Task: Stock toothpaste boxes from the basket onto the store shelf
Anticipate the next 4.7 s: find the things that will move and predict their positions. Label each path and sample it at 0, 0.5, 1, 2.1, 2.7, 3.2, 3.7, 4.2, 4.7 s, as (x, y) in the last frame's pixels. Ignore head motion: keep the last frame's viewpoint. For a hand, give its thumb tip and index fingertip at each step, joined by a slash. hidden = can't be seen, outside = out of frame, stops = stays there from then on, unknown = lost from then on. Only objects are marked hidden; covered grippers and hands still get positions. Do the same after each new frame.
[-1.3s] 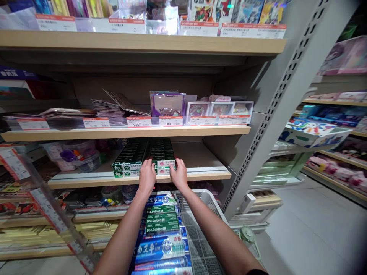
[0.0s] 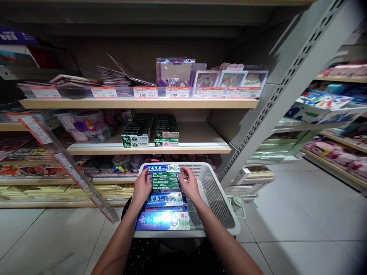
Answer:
green and white toothpaste box: (165, 175) (165, 176) (166, 183) (166, 178) (169, 142) (168, 137) (169, 134) stops
left hand: (149, 175)/(149, 167) (153, 180)/(153, 174) (154, 179)/(152, 177) (154, 178)/(153, 174) (157, 142)/(156, 137) (157, 137)/(158, 133) (157, 135)/(159, 132) (158, 135)/(159, 130) (156, 149)/(158, 142)
right hand: (180, 174)/(180, 167) (175, 180)/(175, 175) (179, 179)/(179, 175) (176, 179)/(179, 175) (177, 143)/(181, 140) (177, 138)/(179, 135) (176, 136)/(178, 133) (176, 136)/(178, 132) (180, 148)/(181, 141)

